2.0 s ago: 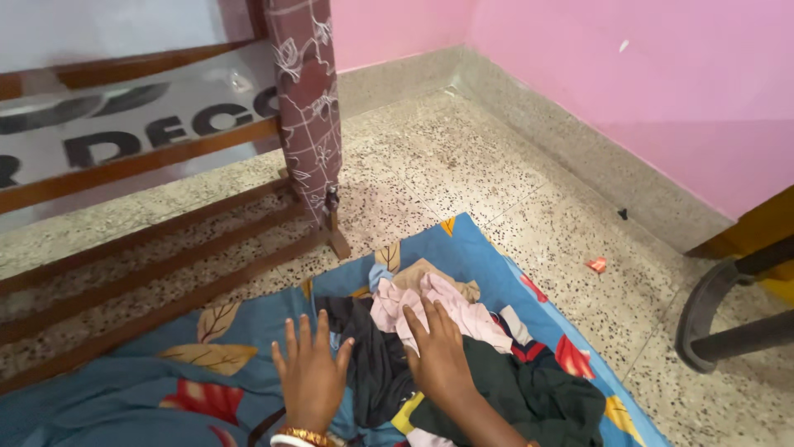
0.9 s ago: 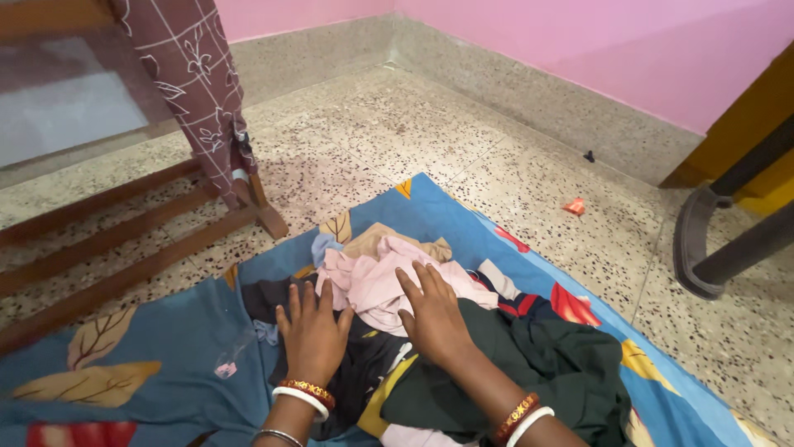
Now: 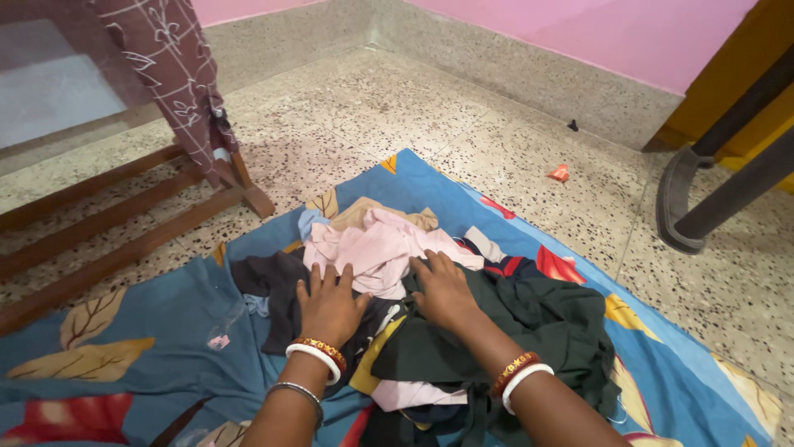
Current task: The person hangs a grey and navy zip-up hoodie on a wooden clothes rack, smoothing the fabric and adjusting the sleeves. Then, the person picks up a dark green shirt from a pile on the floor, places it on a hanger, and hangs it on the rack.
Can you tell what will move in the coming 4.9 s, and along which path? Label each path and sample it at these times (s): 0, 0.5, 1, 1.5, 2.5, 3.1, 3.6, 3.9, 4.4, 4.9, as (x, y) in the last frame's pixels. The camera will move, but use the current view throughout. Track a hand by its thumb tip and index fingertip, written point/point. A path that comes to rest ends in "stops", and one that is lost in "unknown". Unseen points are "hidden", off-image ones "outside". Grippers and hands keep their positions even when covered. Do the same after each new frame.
dark green shirt: (509, 329) (509, 329) (509, 329) (484, 344) (435, 287) (420, 329) (432, 316) (440, 312) (431, 310) (384, 280)
red hanger with metal hook: hidden hidden hidden hidden (568, 329) (522, 304) (545, 304) (527, 303) (522, 314) (485, 308)
left hand: (368, 297)/(347, 265) (392, 311)/(373, 278) (451, 358)/(435, 298) (447, 358)/(450, 332) (351, 246)/(352, 241) (354, 278)/(329, 269) (402, 323)/(355, 276) (413, 342)/(375, 279) (389, 303)/(378, 290) (322, 261)/(313, 255)
right hand: (416, 298)/(413, 258) (462, 307)/(463, 271) (498, 321)/(514, 282) (516, 330)/(534, 306) (448, 235)/(451, 218) (399, 288)/(402, 272) (478, 301)/(500, 269) (464, 317)/(490, 275) (471, 312)/(470, 282) (425, 255)/(412, 226)

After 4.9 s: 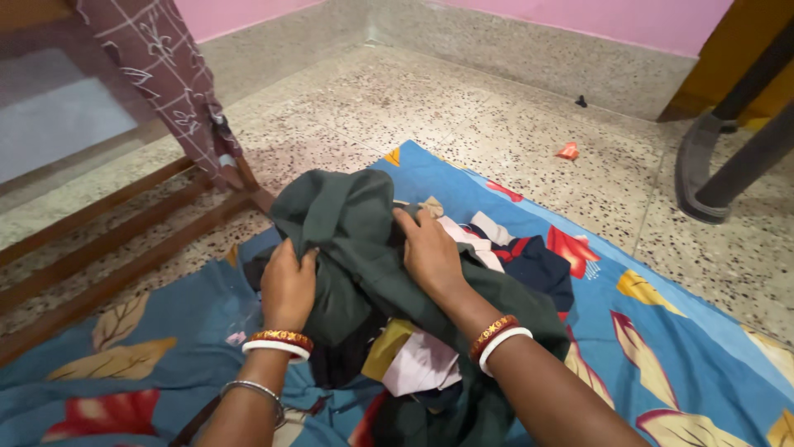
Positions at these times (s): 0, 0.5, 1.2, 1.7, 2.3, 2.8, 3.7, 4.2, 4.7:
dark green shirt: (378, 267) (384, 349) (394, 362) (390, 345) (385, 341) (389, 351) (372, 352) (358, 341) (349, 341)
red hanger with metal hook: (483, 288) (448, 285) (433, 283) (448, 283) (437, 279) (446, 285) hidden hidden hidden
left hand: (313, 251)/(304, 246) (313, 324)/(303, 312) (302, 331)/(283, 325) (339, 299)/(334, 305) (344, 283)/(331, 254) (324, 261)/(311, 232) (305, 239)/(303, 230) (256, 273)/(253, 254) (253, 260)/(253, 248)
right hand: (414, 239)/(399, 211) (400, 297)/(388, 275) (351, 319)/(333, 312) (404, 296)/(397, 291) (343, 270)/(331, 248) (337, 255)/(332, 239) (321, 241)/(314, 226) (337, 222)/(340, 216) (311, 241)/(313, 218)

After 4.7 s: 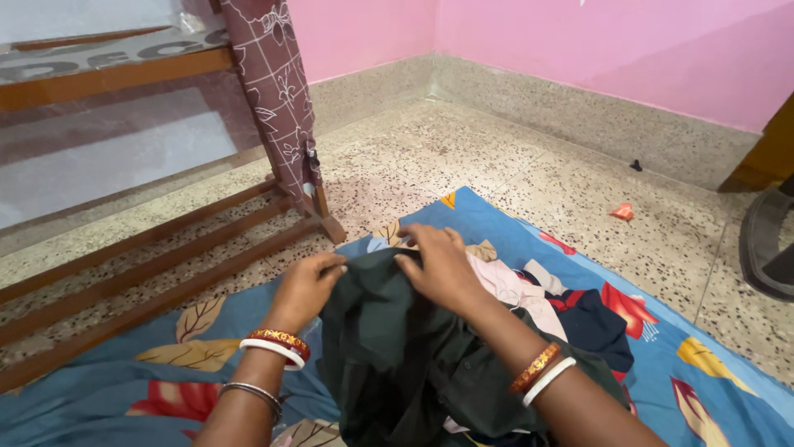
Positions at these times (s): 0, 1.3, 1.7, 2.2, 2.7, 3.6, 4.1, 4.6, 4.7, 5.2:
dark green shirt: (422, 354) (407, 355) (417, 364) (446, 374) (455, 374) (446, 357) (415, 354) (383, 350) stops
red hanger with metal hook: hidden hidden hidden (498, 316) (499, 321) (439, 272) (397, 271) (333, 259) stops
left hand: (343, 270)/(343, 260) (260, 275)/(251, 276) (283, 292)/(275, 289) (411, 310)/(397, 296) (416, 329)/(406, 291) (385, 295)/(369, 270) (368, 286)/(349, 271) (300, 278)/(274, 271) (296, 279)/(261, 272) (296, 277)/(268, 273)
right hand: (400, 258)/(403, 239) (382, 288)/(388, 277) (420, 284)/(423, 277) (507, 299)/(512, 290) (523, 341)/(550, 344) (481, 285)/(483, 264) (441, 280)/(440, 260) (473, 303)/(485, 275) (475, 303)/(483, 292) (475, 292)/(479, 288)

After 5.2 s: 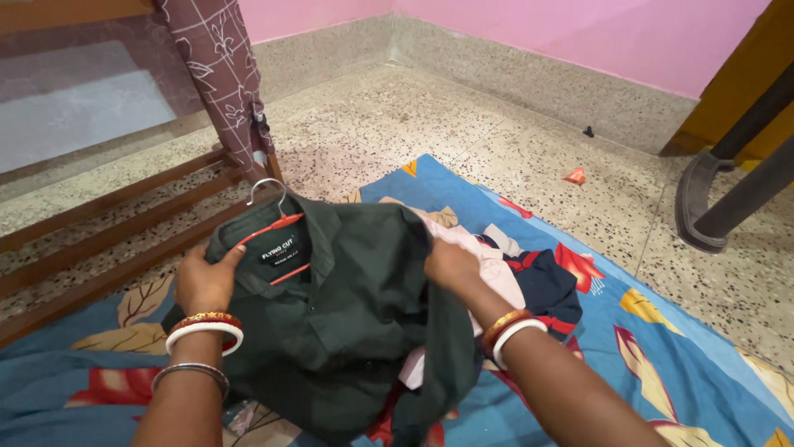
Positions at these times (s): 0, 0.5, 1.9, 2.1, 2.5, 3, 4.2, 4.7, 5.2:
dark green shirt: (341, 317) (357, 303) (368, 312) (372, 312) (370, 314) stops
red hanger with metal hook: (278, 225) (302, 222) (315, 230) (318, 231) (333, 240) (332, 241) (309, 246) (302, 249) (299, 244)
left hand: (242, 249)/(211, 245) (265, 247)/(239, 246) (284, 251)/(251, 249) (286, 251)/(254, 249) (306, 263)/(281, 254) (310, 273)/(282, 255) (348, 250)/(363, 238) (359, 261)/(376, 259) (330, 250)/(341, 245)
right hand: (431, 256)/(436, 252) (474, 221)/(492, 215) (509, 222)/(510, 218) (509, 238)/(506, 227) (423, 309)/(398, 276) (435, 280)/(427, 274) (404, 270)/(386, 255) (435, 252)/(428, 248) (505, 238)/(505, 238)

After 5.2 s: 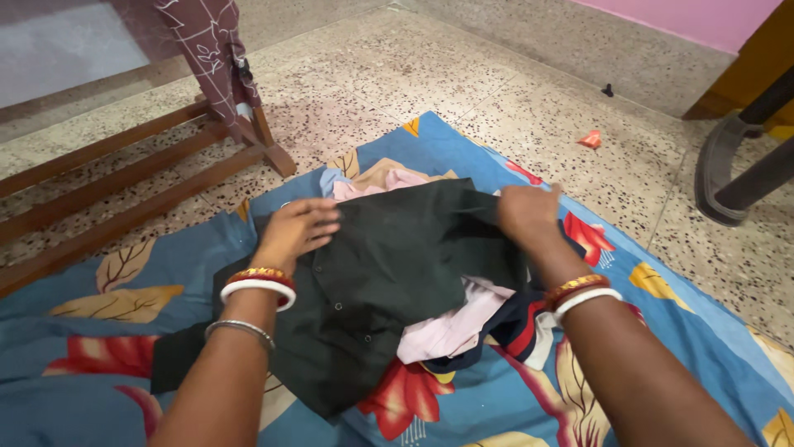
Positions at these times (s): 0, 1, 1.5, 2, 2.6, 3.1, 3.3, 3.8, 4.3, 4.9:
dark green shirt: (360, 286) (356, 268) (367, 283) (358, 285) (359, 288) (352, 297) (346, 295) (338, 261) (305, 244) (308, 223)
red hanger with metal hook: (285, 206) (297, 218) (329, 214) (326, 218) (329, 220) (299, 228) (281, 224) (305, 126) (295, 77) (332, 32)
left hand: (319, 213)/(331, 208) (296, 243)/(294, 238) (316, 254)/(305, 236) (328, 274)/(315, 250) (321, 268)/(308, 246) (305, 256)/(280, 233) (289, 248)/(265, 232) (246, 164)/(222, 149) (201, 99)/(173, 104) (204, 39)/(166, 35)
right hand: (510, 205)/(510, 205) (415, 235)/(414, 230) (476, 262)/(475, 258) (404, 229)/(415, 193) (411, 246)/(427, 226) (377, 242)/(387, 233) (371, 217)/(378, 212) (438, 132)/(447, 135) (398, 173)/(401, 83) (422, 88)/(437, 71)

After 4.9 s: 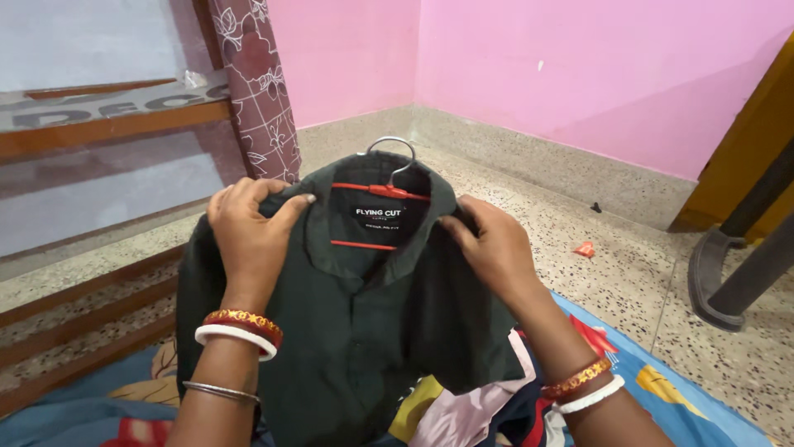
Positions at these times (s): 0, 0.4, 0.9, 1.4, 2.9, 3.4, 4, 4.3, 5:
dark green shirt: (360, 317) (385, 278) (396, 261) (400, 279) (403, 241) (382, 305) (345, 287) (334, 290) (346, 301)
red hanger with metal hook: (385, 191) (450, 147) (493, 129) (481, 144) (566, 113) (399, 181) (229, 171) (211, 180) (263, 184)
left hand: (307, 197)/(285, 195) (308, 203)/(245, 163) (294, 194)/(249, 166) (311, 236)/(308, 218) (241, 258)/(239, 259) (322, 226)/(300, 189) (182, 206)/(174, 210) (172, 216)/(162, 221) (216, 210)/(203, 218)
right hand: (442, 222)/(452, 211) (513, 179)/(514, 174) (548, 170)/(542, 165) (536, 176)/(536, 172) (594, 169)/(592, 165) (466, 199)/(463, 194) (466, 235)/(465, 230) (480, 206)/(485, 211) (471, 186)/(477, 181)

